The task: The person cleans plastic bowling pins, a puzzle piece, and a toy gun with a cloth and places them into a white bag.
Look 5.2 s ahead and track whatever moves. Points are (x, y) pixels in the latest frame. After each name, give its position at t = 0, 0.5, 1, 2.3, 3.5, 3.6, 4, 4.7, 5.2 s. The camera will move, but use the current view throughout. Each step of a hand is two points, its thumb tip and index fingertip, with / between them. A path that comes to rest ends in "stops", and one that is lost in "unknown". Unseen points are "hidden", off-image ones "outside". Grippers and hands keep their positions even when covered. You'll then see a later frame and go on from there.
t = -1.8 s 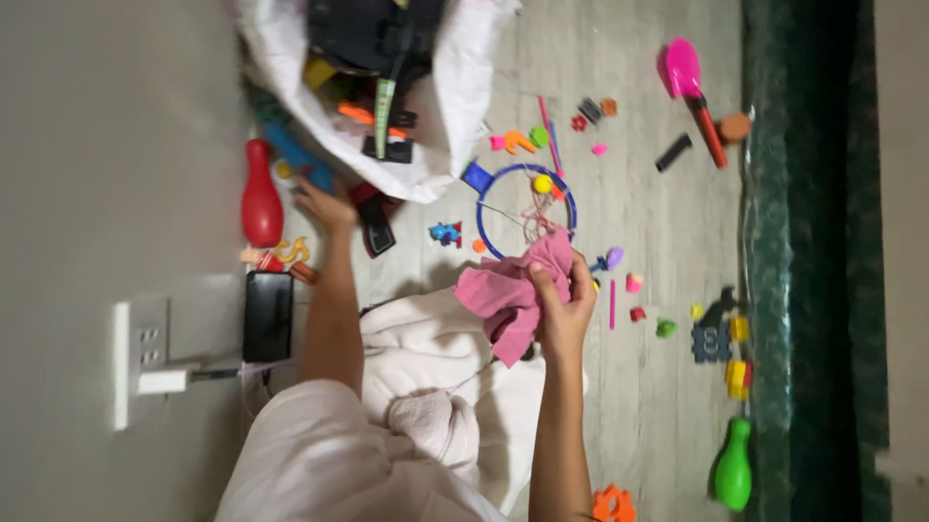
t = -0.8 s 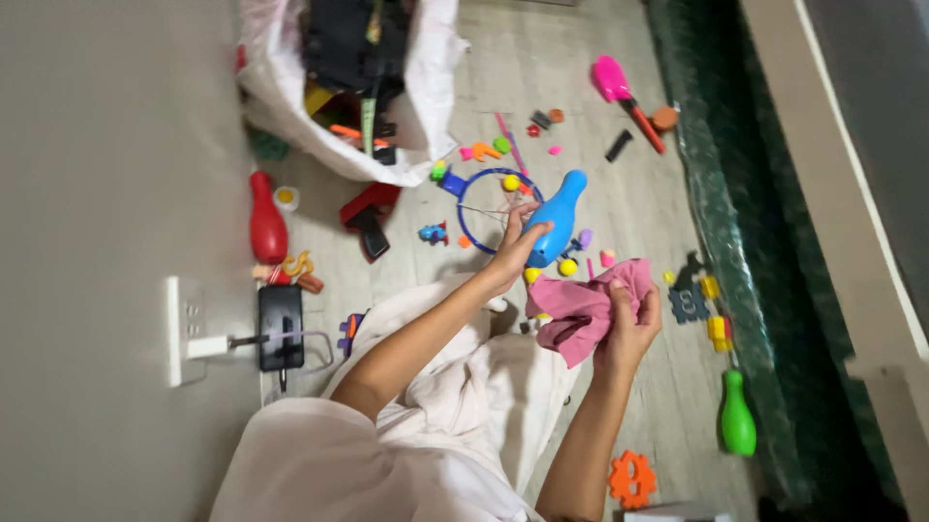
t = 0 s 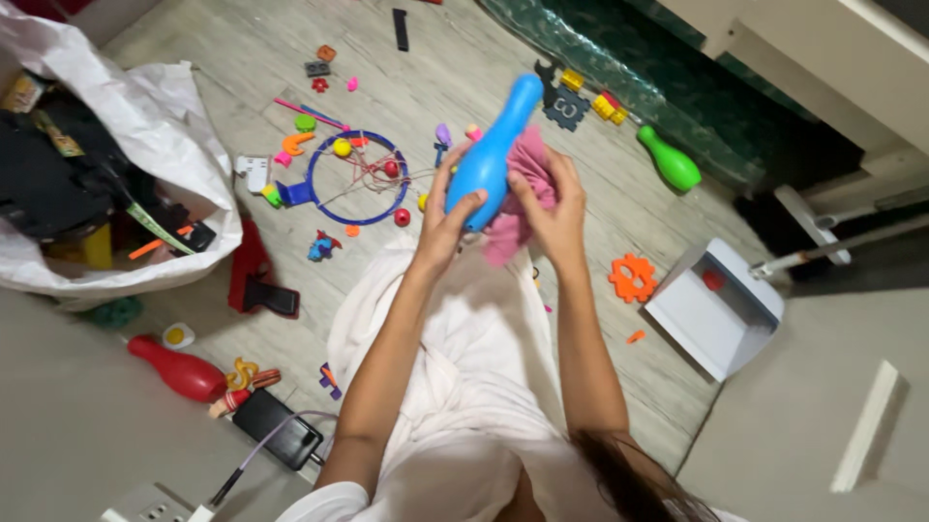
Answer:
blue plastic bowling pin: (489, 157) (475, 159) (487, 176) (487, 196) (462, 181) (481, 195) (479, 203) (446, 172) (475, 209)
pink cloth: (521, 196) (505, 197) (542, 147) (536, 174) (501, 220) (523, 186) (516, 190) (489, 238) (514, 208)
left hand: (485, 192)/(469, 140) (482, 203)/(462, 145) (493, 235)/(465, 159) (501, 255)/(474, 177) (469, 207)/(444, 157) (486, 224)/(467, 167) (454, 202)/(463, 158) (429, 175)/(449, 162) (473, 218)/(478, 184)
right hand: (513, 176)/(531, 147) (496, 163)/(508, 145) (539, 113)/(553, 94) (521, 140)/(541, 118) (483, 196)/(485, 173) (507, 158)/(520, 137) (496, 165)/(515, 142) (472, 208)/(486, 187) (504, 176)/(519, 154)

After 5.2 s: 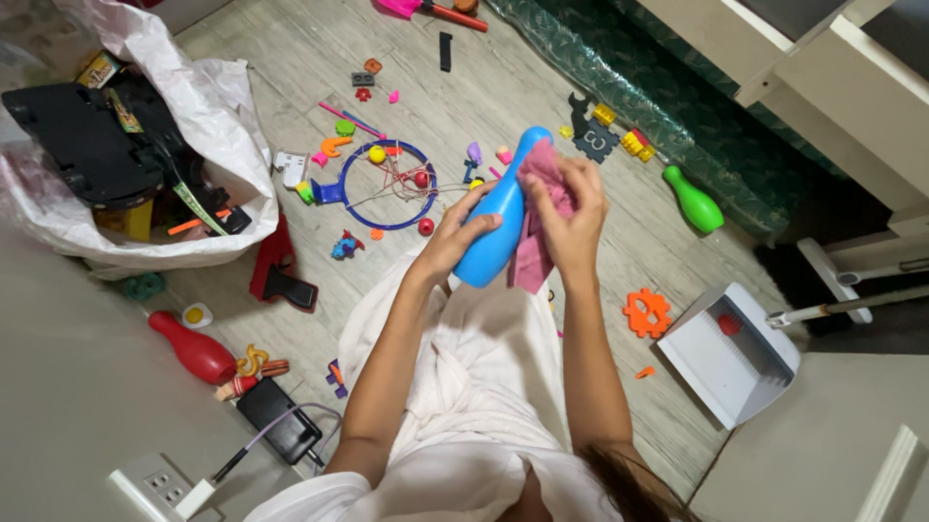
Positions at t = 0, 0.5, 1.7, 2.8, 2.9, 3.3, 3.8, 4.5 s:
blue plastic bowling pin: (499, 212) (492, 207) (464, 187) (482, 194) (487, 208) (493, 212) (457, 176) (486, 202)
pink cloth: (539, 212) (524, 211) (493, 249) (510, 232) (520, 228) (529, 211) (477, 264) (515, 230)
left hand: (496, 220)/(503, 189) (487, 209)/(493, 183) (449, 187)/(461, 175) (471, 195)/(474, 169) (474, 198)/(484, 178) (478, 203)/(491, 182) (431, 177)/(446, 158) (471, 195)/(482, 175)
right hand: (532, 180)/(548, 161) (513, 183)/(530, 163) (477, 226)/(490, 200) (498, 201)/(513, 180) (505, 193)/(522, 172) (515, 181)/(533, 157) (460, 242)/(472, 218) (501, 200)/(518, 176)

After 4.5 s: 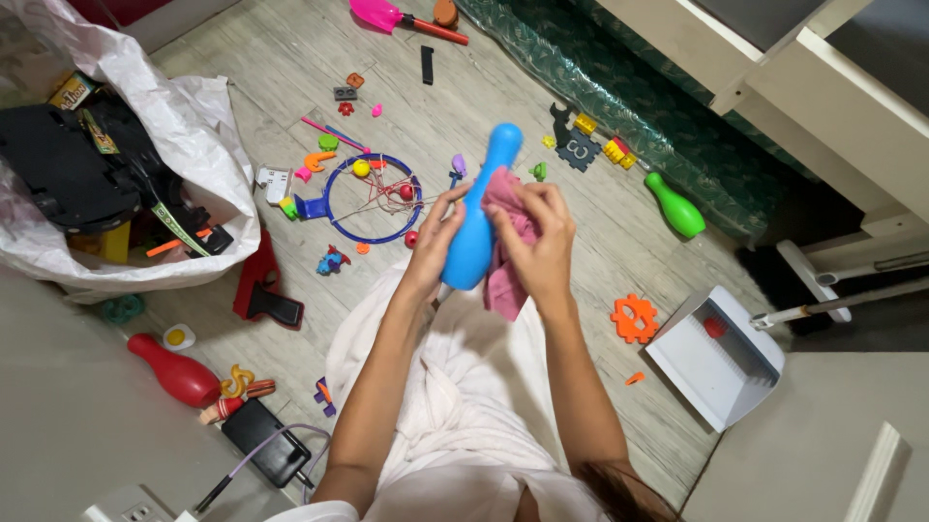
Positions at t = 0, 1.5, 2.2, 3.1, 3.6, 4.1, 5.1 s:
blue plastic bowling pin: (479, 212) (444, 206) stops
pink cloth: (508, 239) (497, 239) (479, 253) (490, 255) (500, 237) (483, 267) (478, 263)
left hand: (464, 206)/(474, 186) (423, 187)/(453, 192) (422, 189)/(453, 192) (414, 186)/(447, 189) (435, 194)/(474, 194) (415, 188)/(448, 195) (420, 194)/(463, 205)
right hand: (494, 210)/(509, 186) (460, 246)/(470, 216) (468, 237)/(480, 215) (487, 233)/(497, 210) (474, 234)/(483, 207) (460, 264)/(467, 238) (452, 264)/(458, 235)

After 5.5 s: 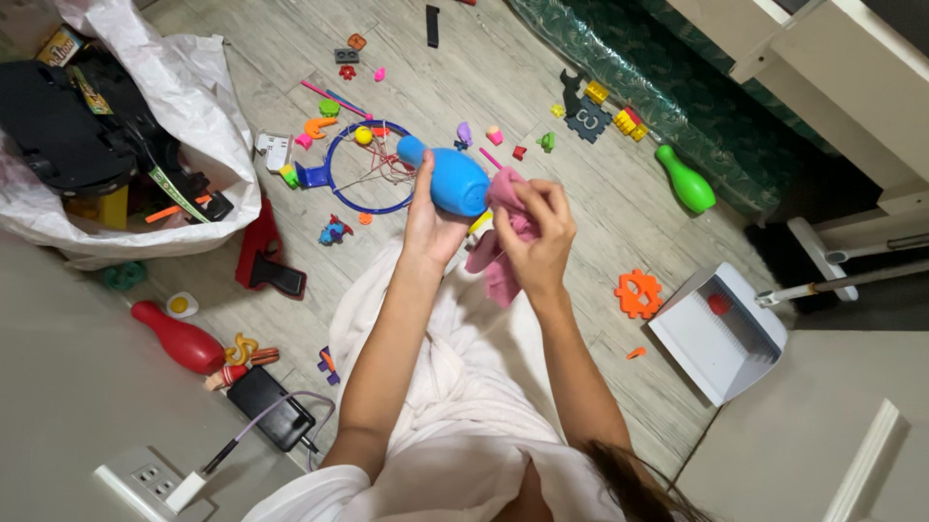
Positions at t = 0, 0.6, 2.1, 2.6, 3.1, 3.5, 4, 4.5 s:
pink cloth: (502, 236) (492, 226) (480, 243) (496, 244) (481, 253) (493, 250) (494, 249) (480, 260)
left hand: (422, 155)/(456, 159) (428, 173)/(474, 188) (415, 158)/(465, 168) (418, 158)/(451, 157) (425, 161)/(455, 165) (418, 157)/(458, 158) (420, 160)/(457, 159) (411, 160)/(451, 162)
right hand: (502, 209)/(512, 187) (459, 235)/(469, 206) (459, 237)/(467, 214) (497, 215)/(510, 195) (470, 236)/(479, 209) (489, 226)/(503, 203) (490, 224)/(503, 205) (470, 238)/(479, 214)

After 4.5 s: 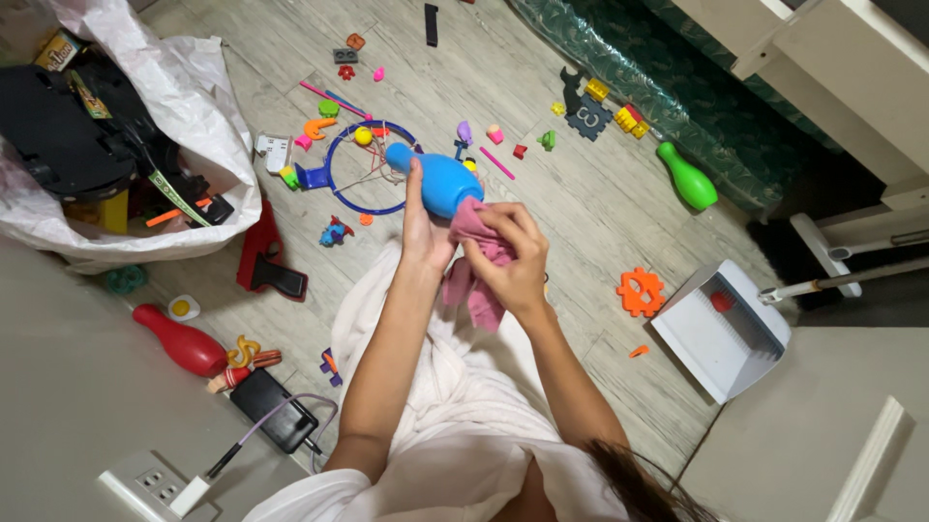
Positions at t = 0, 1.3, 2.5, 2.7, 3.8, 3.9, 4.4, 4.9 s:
blue plastic bowling pin: (441, 181) (212, 151) (81, 97) (101, 144) stops
pink cloth: (479, 261) (437, 302) (378, 278) (379, 276) (388, 271) (390, 274) (384, 283) (373, 294)
white bag: (125, 132) (125, 132) (125, 132) (125, 132) (92, 188) (95, 191) (60, 210) (54, 120)
left hand: (409, 162)/(449, 163) (185, 160)/(174, 144) (120, 134)/(29, 99) (106, 122)/(4, 114) (83, 112)/(78, 101) (103, 111)/(95, 97) (176, 185)/(118, 148) (204, 288)/(163, 290)
right hand: (469, 239)/(478, 215) (429, 264)/(439, 246) (371, 244)/(378, 226) (372, 241)/(379, 224) (380, 239)/(387, 220) (378, 240)/(385, 221) (376, 249)/(384, 230) (366, 263)/(371, 245)

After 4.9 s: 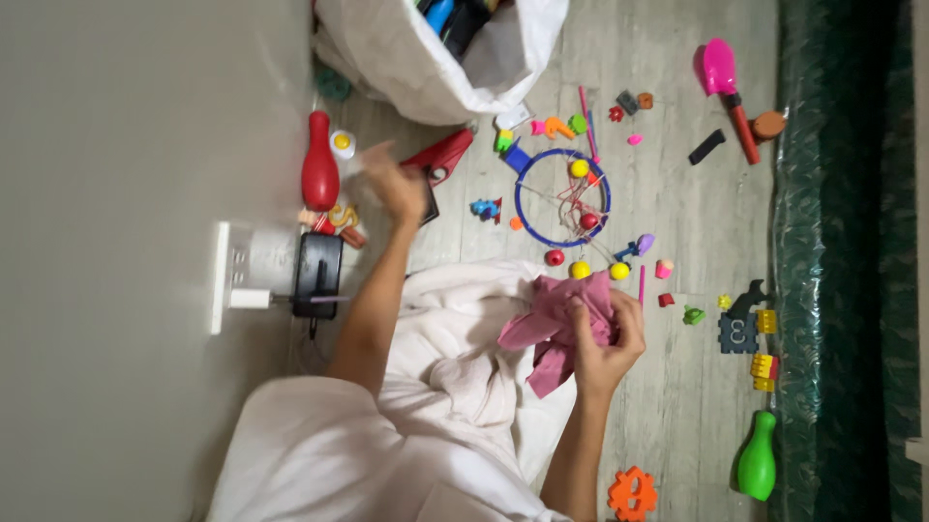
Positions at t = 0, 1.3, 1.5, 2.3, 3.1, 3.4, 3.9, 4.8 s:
pink cloth: (556, 328) (625, 342) (664, 345) (686, 345) (783, 374) (751, 367) (694, 361) (667, 361)
red plastic bowling pin: (319, 167) (602, 224) (744, 281) (888, 332) (855, 409) (854, 404) (852, 371) (837, 338)
left hand: (410, 171)/(389, 147) (571, 201)/(580, 206) (662, 248)/(662, 239) (725, 267)/(718, 246) (707, 328)/(729, 309) (701, 323)/(723, 303) (693, 320)/(684, 276) (682, 281)/(665, 248)
right hand: (577, 303)/(595, 295) (654, 321)/(676, 317) (695, 330)/(719, 326) (690, 333)/(726, 321) (810, 355)/(844, 354) (779, 355)/(811, 350) (720, 350)/(748, 340) (666, 347)/(696, 327)

